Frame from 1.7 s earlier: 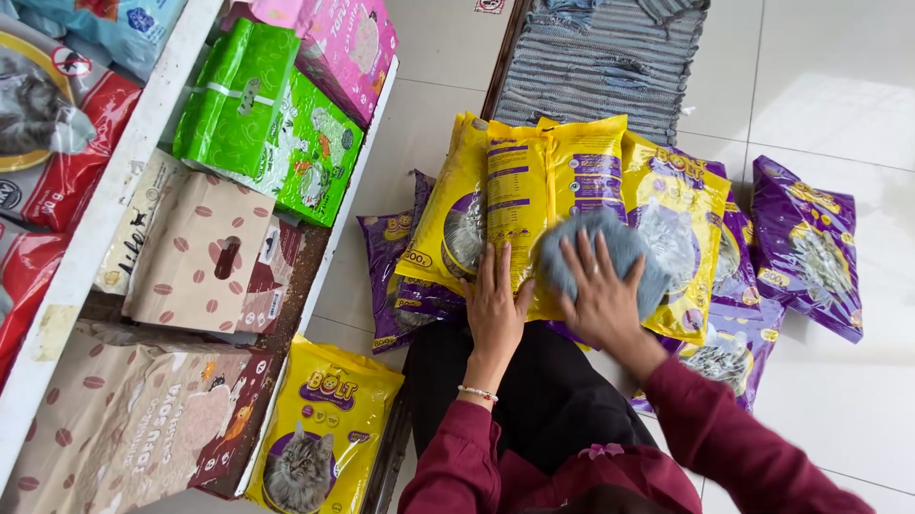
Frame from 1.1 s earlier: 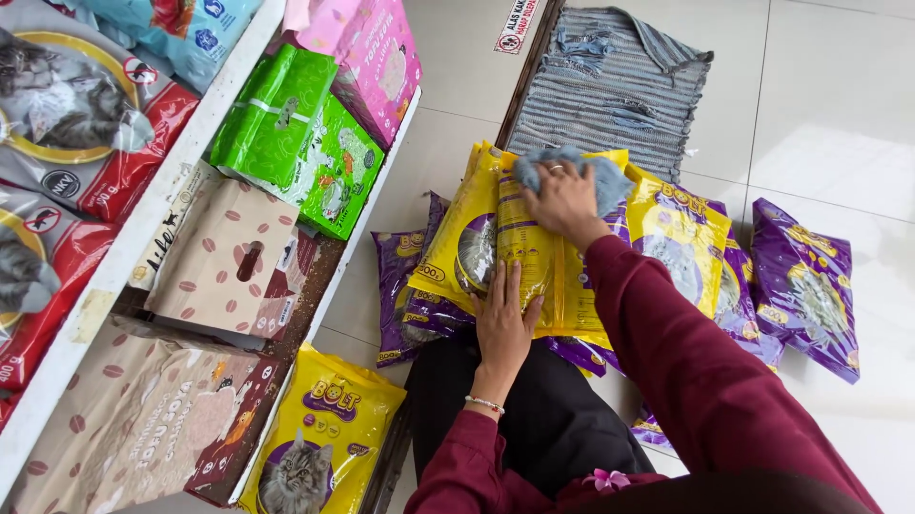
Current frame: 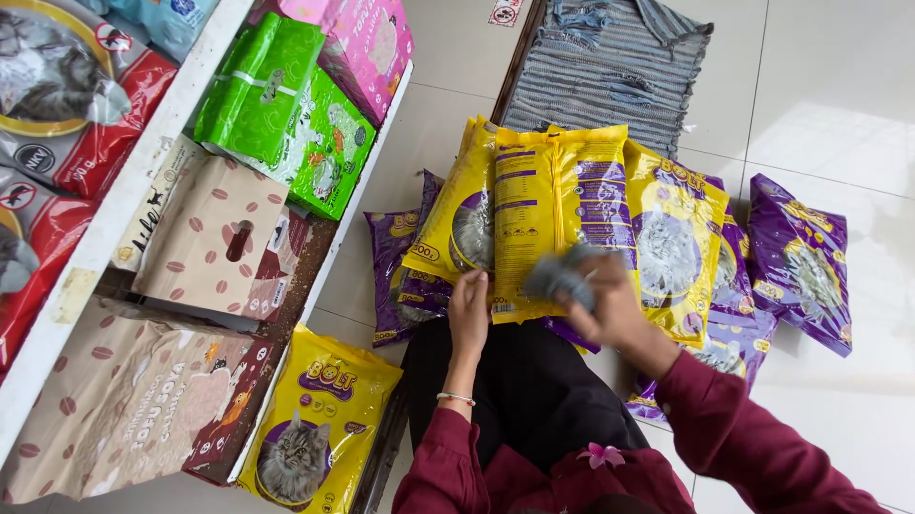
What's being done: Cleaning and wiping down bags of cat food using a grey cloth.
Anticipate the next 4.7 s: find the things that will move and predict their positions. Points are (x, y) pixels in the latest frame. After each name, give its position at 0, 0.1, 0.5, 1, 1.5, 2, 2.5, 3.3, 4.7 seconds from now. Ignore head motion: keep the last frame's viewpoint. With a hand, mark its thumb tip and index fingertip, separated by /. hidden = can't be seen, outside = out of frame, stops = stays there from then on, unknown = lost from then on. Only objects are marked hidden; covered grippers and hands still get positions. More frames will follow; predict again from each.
grey cloth: (568, 278) (606, 235) (572, 182) (603, 224) (594, 172) (615, 256) (592, 165) (529, 277) (616, 255)
left hand: (482, 276)/(484, 270) (488, 268)/(475, 250) (522, 270)/(509, 238) (524, 265)/(511, 233) (521, 267)/(510, 233) (520, 267)/(509, 233) (521, 268)/(508, 234) (444, 249)/(445, 230) (553, 273)/(489, 235)
right hand: (557, 298)/(570, 296) (563, 270)/(563, 245) (533, 216)/(522, 176) (574, 252)/(579, 203) (559, 190)/(555, 150) (573, 275)/(582, 229) (542, 176)/(553, 144) (491, 326)/(482, 286) (573, 274)/(584, 229)

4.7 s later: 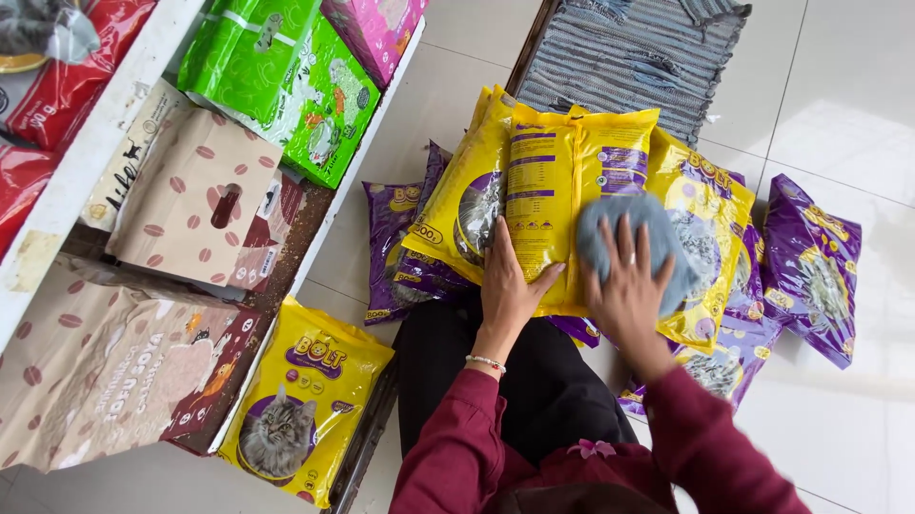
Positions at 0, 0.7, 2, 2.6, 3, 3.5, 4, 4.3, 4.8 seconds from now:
grey cloth: (632, 248) (580, 140) (635, 182) (630, 185) (603, 205) (629, 266) (644, 252) (655, 216) (614, 183)
yellow Bolt cat food bag: (575, 211) (568, 213) (569, 216) (567, 208) (562, 196) (544, 228) (551, 242) (558, 252) (559, 249)
left hand: (564, 263)/(500, 217) (558, 258)/(493, 219) (541, 252)/(512, 217) (553, 255)/(507, 242) (542, 232)/(531, 203) (542, 265)/(512, 224) (535, 258)/(514, 248) (536, 275)/(508, 239) (520, 255)/(499, 236)
right hand: (585, 264)/(600, 218) (521, 163)/(526, 132) (594, 201)/(603, 161) (586, 188)/(604, 151) (577, 197)/(597, 207) (624, 207)/(609, 223) (605, 244)/(613, 243) (639, 244)/(644, 208) (579, 201)/(615, 160)

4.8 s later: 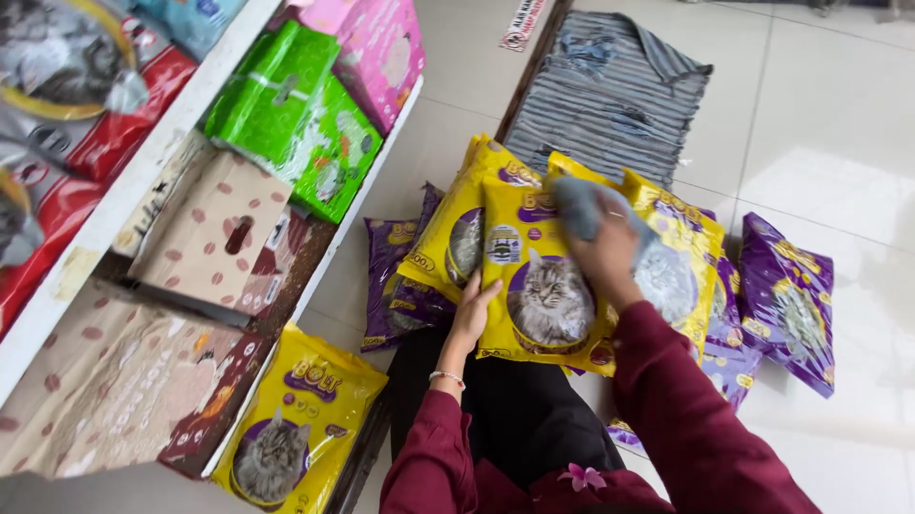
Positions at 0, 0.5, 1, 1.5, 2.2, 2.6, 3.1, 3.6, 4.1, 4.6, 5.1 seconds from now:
grey cloth: (593, 211) (601, 252) (413, 371) (399, 331) (328, 348) (343, 342) (407, 282) (685, 279) (704, 273) (620, 298) (643, 207)
yellow Bolt cat food bag: (548, 274) (524, 264) (352, 353) (350, 388) (357, 388) (355, 380) (312, 414) stops
yellow Bolt cat food bag: (672, 264) (672, 264) (672, 264) (672, 264) (672, 264) (672, 264) (672, 264) (682, 278) (666, 284) (608, 259) (595, 265)
left hand: (506, 276)/(488, 259) (506, 286)/(481, 261) (312, 395)/(282, 352) (321, 391)/(279, 382) (322, 385)/(293, 371) (325, 383)/(305, 368) (366, 335)/(331, 316) (600, 307)/(595, 279) (641, 283)/(600, 283) (539, 273)/(525, 266) (543, 276)/(533, 261)
right hand: (562, 227)/(594, 190) (553, 241)/(585, 244) (367, 372)/(386, 347) (373, 361)/(398, 338) (360, 379)/(303, 354) (366, 383)/(324, 355) (382, 263)/(407, 253) (648, 310)/(664, 257) (668, 284)/(695, 277) (567, 343)/(588, 288) (606, 188)/(631, 197)

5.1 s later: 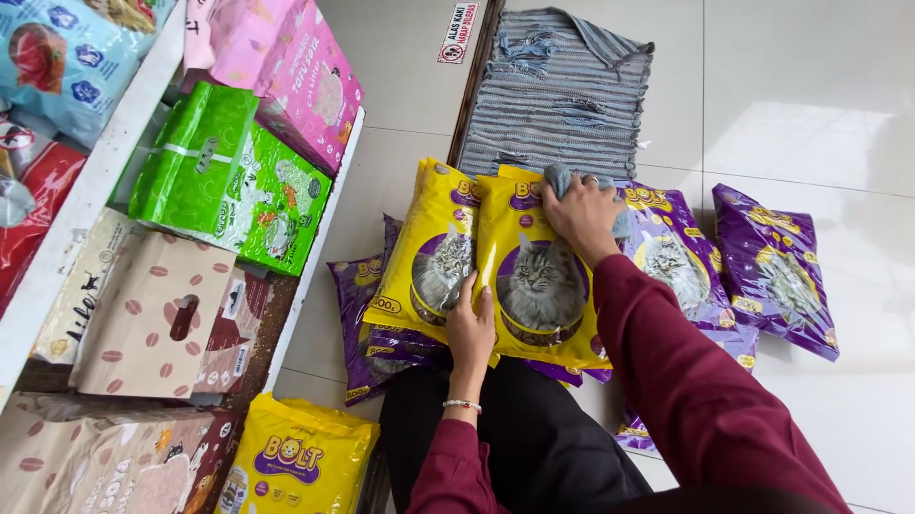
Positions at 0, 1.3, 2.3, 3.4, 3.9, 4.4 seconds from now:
grey cloth: (583, 197) (579, 204) (537, 264) (577, 225) (580, 328) (589, 179)
yellow Bolt cat food bag: (538, 268) (544, 263) (553, 261) (551, 264) (551, 254) (545, 264)
left hand: (487, 289)/(478, 274) (486, 284)/(478, 269) (463, 285)/(463, 264) (472, 281)/(466, 263) stops
right hand: (541, 185)/(571, 188) (546, 215)/(557, 186) (495, 295)/(486, 259) (544, 244)/(545, 210) (538, 357)/(548, 306) (565, 188)/(583, 175)

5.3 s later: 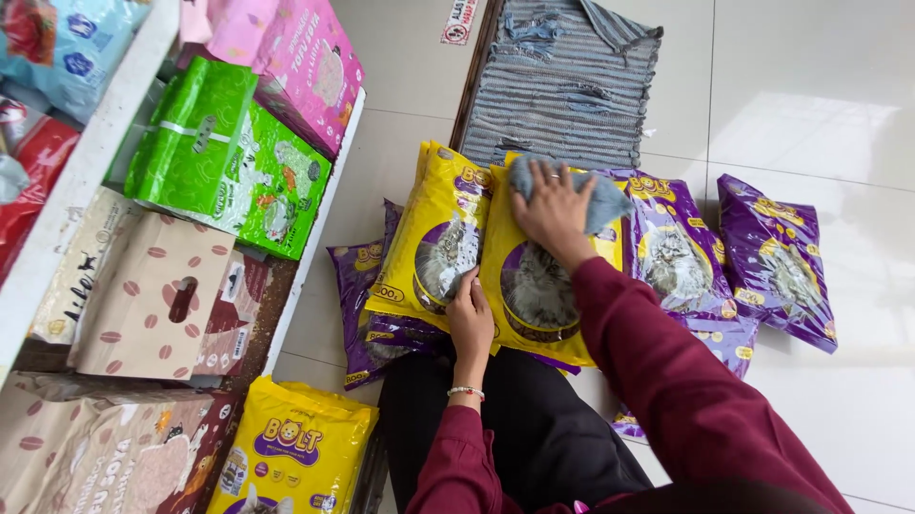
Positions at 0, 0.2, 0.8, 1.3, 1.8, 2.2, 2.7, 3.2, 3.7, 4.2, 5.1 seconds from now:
grey cloth: (569, 191) (522, 204) (601, 280) (513, 291) (554, 313) (577, 320) (586, 168) (542, 267) (532, 188) (564, 228) (576, 191)
left hand: (471, 283)/(476, 270) (471, 285)/(476, 271) (477, 279)/(476, 261) (461, 281)/(463, 248) (473, 273)/(472, 248) (492, 282)/(459, 252) (501, 294)/(484, 269) (487, 295)/(485, 274) (490, 291)/(482, 270) (492, 296)/(478, 266) (491, 294)/(471, 262)
right hand: (513, 196)/(528, 162) (477, 237)/(478, 203) (574, 299)/(591, 265) (472, 336)/(471, 286) (504, 344)/(511, 294) (540, 358)/(538, 305) (570, 176)/(587, 168) (507, 306)/(493, 266) (488, 203)/(500, 181) (528, 256)/(524, 216) (539, 208)/(543, 181)

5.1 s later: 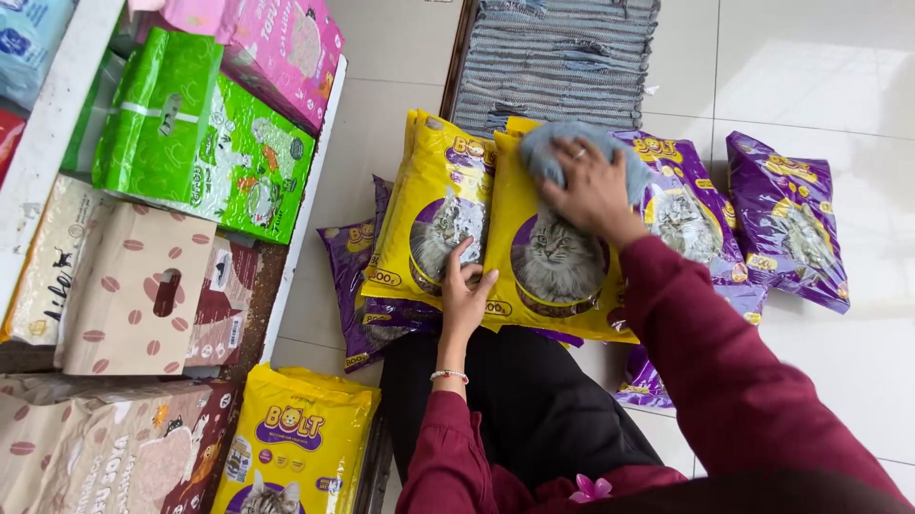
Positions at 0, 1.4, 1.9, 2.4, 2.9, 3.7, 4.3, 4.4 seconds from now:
grey cloth: (580, 161) (616, 217) (668, 195) (565, 166) (581, 275) (553, 243) (511, 163) (511, 197)
yellow Bolt cat food bag: (560, 236) (577, 156) (546, 226) (534, 233) stops
left hand: (492, 272)/(470, 239) (595, 324)/(587, 299) (511, 305)/(518, 310) (509, 316)/(515, 318) (506, 309)/(509, 315) (507, 308)/(513, 314) (512, 311)/(523, 319) (511, 312)/(522, 319)
right hand: (541, 180)/(545, 151) (589, 250)/(581, 220) (634, 234)/(680, 176) (518, 190)/(533, 144) (550, 316)/(552, 254) (514, 273)/(518, 225) (474, 192)/(472, 151) (481, 245)/(470, 205)

